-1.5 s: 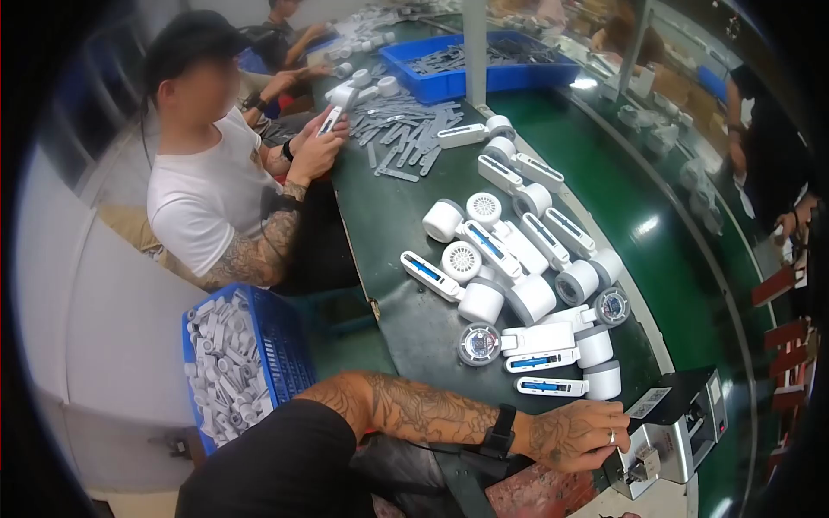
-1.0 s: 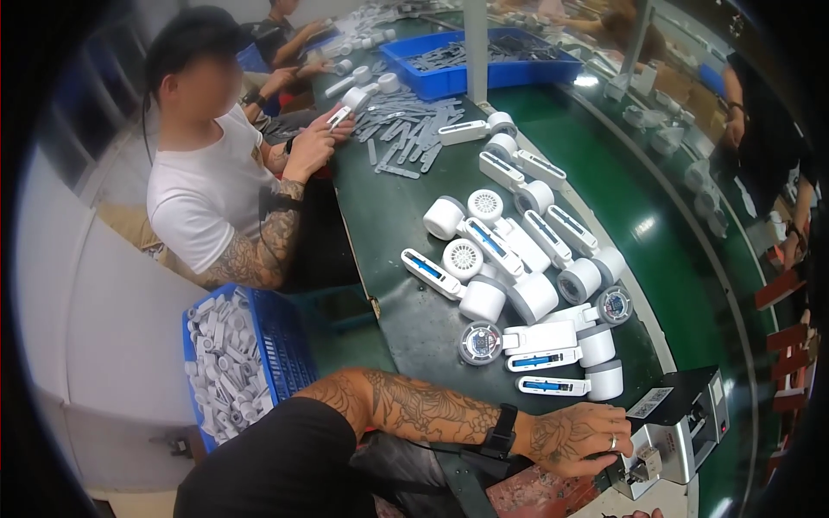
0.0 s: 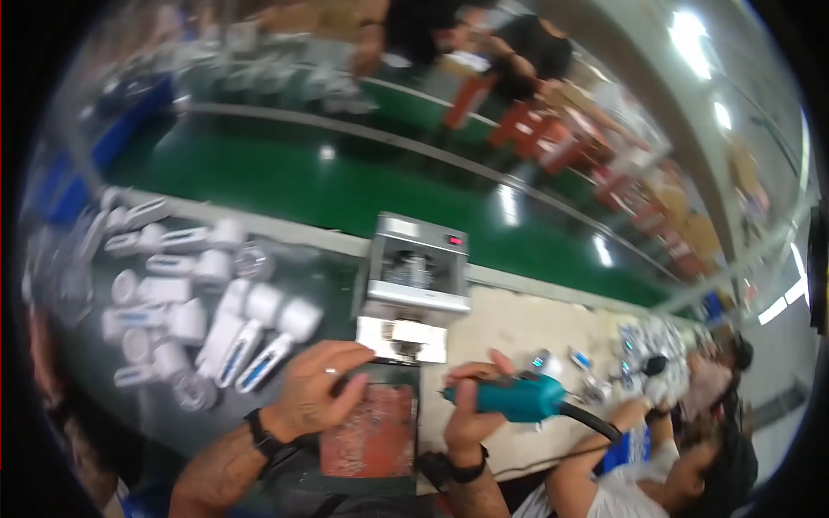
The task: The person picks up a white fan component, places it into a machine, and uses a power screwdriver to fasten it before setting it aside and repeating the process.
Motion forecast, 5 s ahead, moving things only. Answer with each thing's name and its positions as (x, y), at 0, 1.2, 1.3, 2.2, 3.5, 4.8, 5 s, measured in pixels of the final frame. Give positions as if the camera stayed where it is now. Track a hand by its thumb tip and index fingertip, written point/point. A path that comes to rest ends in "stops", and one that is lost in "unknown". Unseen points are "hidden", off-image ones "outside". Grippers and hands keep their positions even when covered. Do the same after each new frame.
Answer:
teal power screwdriver: (516, 398) (503, 397) (503, 395) (492, 395) (473, 384) (483, 388) (482, 391)
right hand: (461, 378)/(497, 351) (454, 378)/(486, 351) (453, 376)/(484, 350) (446, 383)/(476, 351) (435, 376)/(467, 348) (445, 383)/(477, 347) (447, 388)/(465, 359)

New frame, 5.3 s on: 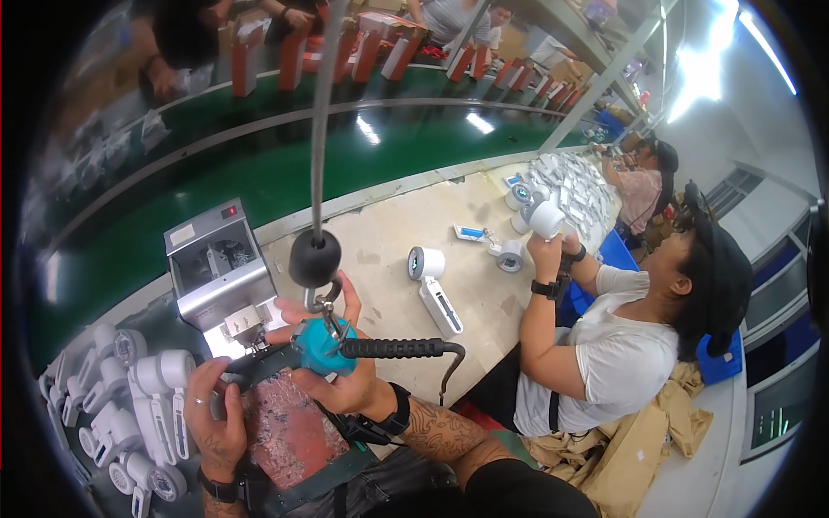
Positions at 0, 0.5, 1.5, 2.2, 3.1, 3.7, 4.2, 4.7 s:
teal power screwdriver: (325, 346) (323, 345) (326, 348) (305, 327) (492, 384) (439, 343) (379, 355) (252, 269)
white handheld fan: (434, 289) (434, 289) (434, 289) (434, 289) (422, 282) (343, 387) (315, 399) (306, 401)
left hand: (229, 390)/(222, 364) (228, 390)/(222, 363) (230, 389)/(223, 362) (229, 392)/(221, 364) (434, 289)/(404, 280) (346, 410)/(332, 389) (317, 409)/(299, 384) (319, 415)/(297, 384)
right hand: (287, 375)/(282, 334) (291, 375)/(295, 323) (294, 372)/(296, 315) (290, 358)/(291, 308) (458, 405)/(462, 364) (407, 367)/(396, 328) (375, 365)/(316, 325) (214, 291)/(223, 293)

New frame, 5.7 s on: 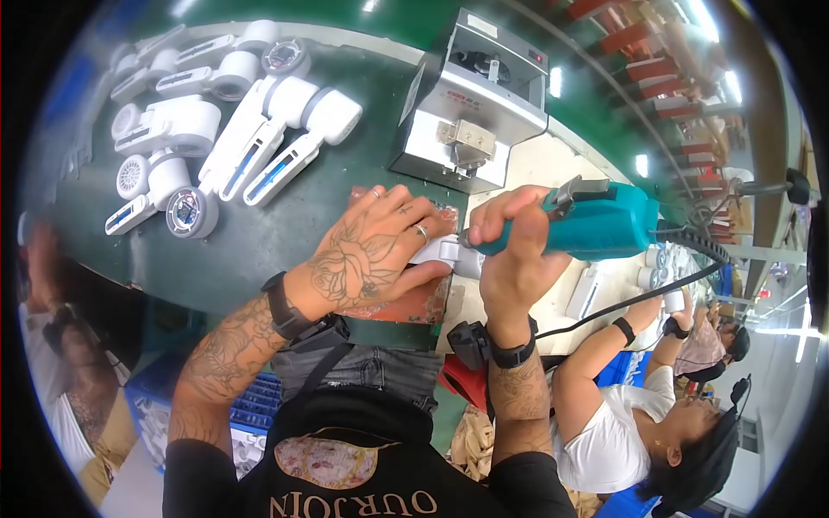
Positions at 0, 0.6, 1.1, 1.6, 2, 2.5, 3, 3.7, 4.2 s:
teal power screwdriver: (580, 223) (588, 129) (607, 264) (585, 265) (544, 251) (623, 294) (604, 207) hidden hidden
white handheld fan: (443, 253) (437, 253) (444, 251) (446, 249) (430, 257) (107, 191) (98, 169) stops
left hand: (439, 271)/(445, 225) (437, 270)/(447, 227) (436, 261)/(444, 229) (436, 260)/(447, 227) (420, 271)/(440, 237) (122, 213)/(104, 197) (266, 87)/(234, 42) (444, 140)/(453, 69) (444, 150)/(449, 67)
right hand: (536, 212)/(510, 208) (557, 100)/(520, 110) (584, 251)/(541, 213) (544, 258)/(519, 237) (479, 251)/(478, 254) (637, 296)/(608, 253) (629, 205)/(605, 169) (612, 235)/(608, 194) (605, 243)/(598, 205)

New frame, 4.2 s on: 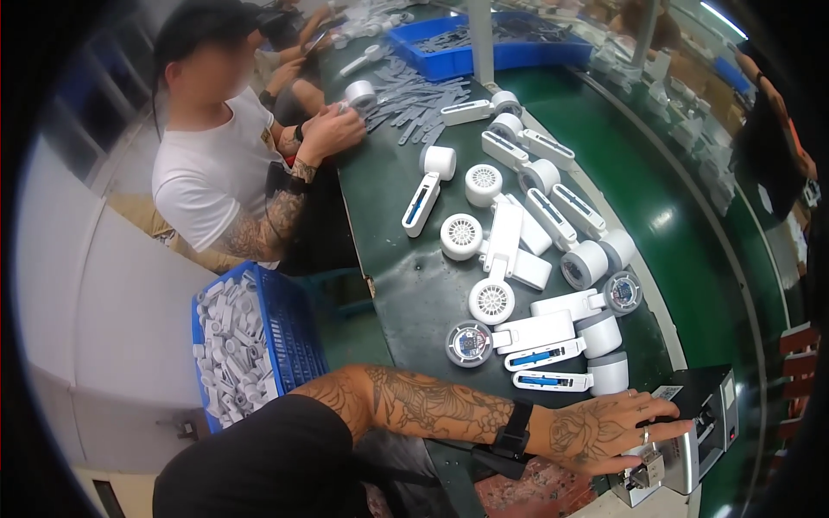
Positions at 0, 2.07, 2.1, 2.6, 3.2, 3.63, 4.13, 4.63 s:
left hand: (631, 463)/(686, 418) (632, 449)/(686, 421) (634, 452)/(687, 424) (634, 451)/(685, 423) (630, 441)/(681, 418) (621, 438)/(676, 415) (631, 433)/(667, 411) (631, 434)/(660, 410)

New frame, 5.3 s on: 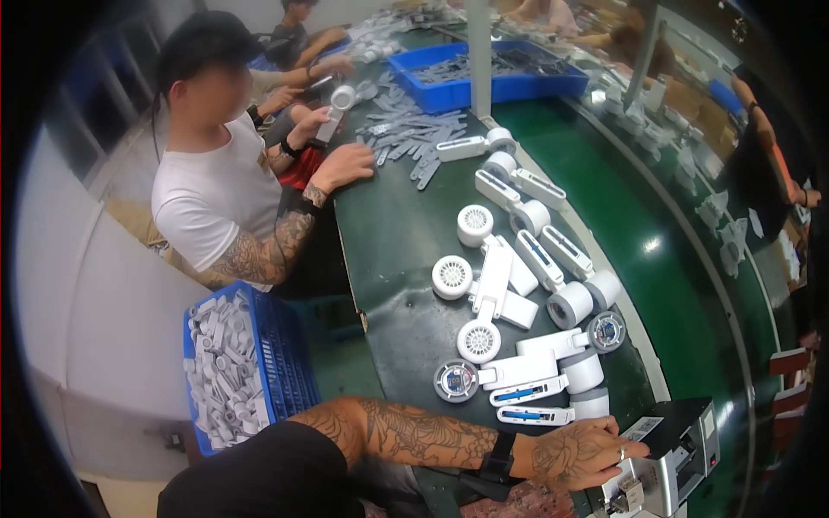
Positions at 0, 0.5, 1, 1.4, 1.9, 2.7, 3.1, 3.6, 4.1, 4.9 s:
left hand: (617, 469)/(646, 445) (613, 471)/(647, 444) (612, 466)/(642, 444) (612, 465)/(645, 444) (611, 459)/(644, 442) (603, 473)/(623, 463) (600, 476)/(616, 462) (601, 480)/(618, 471) stops

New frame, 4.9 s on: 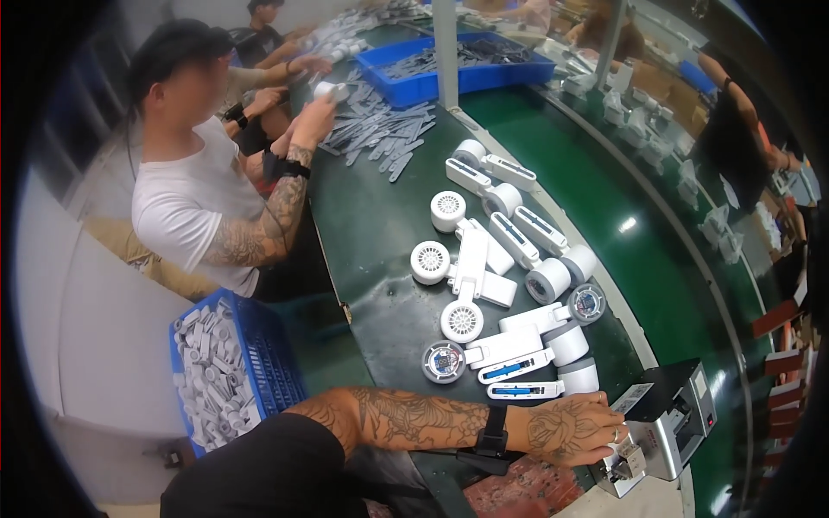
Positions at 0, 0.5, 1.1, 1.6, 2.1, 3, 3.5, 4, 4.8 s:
white handheld fan: (544, 387) (544, 387) (543, 366) stops
white handheld fan: (534, 360) (534, 360) (532, 342) stops
left hand: (606, 453)/(613, 439) (597, 465)/(612, 441) (615, 390)/(613, 382) (613, 438)/(609, 427) (611, 448)/(616, 432) (611, 451)/(618, 435) (609, 448)/(615, 442) (607, 447)/(617, 439) (613, 440)/(609, 436)

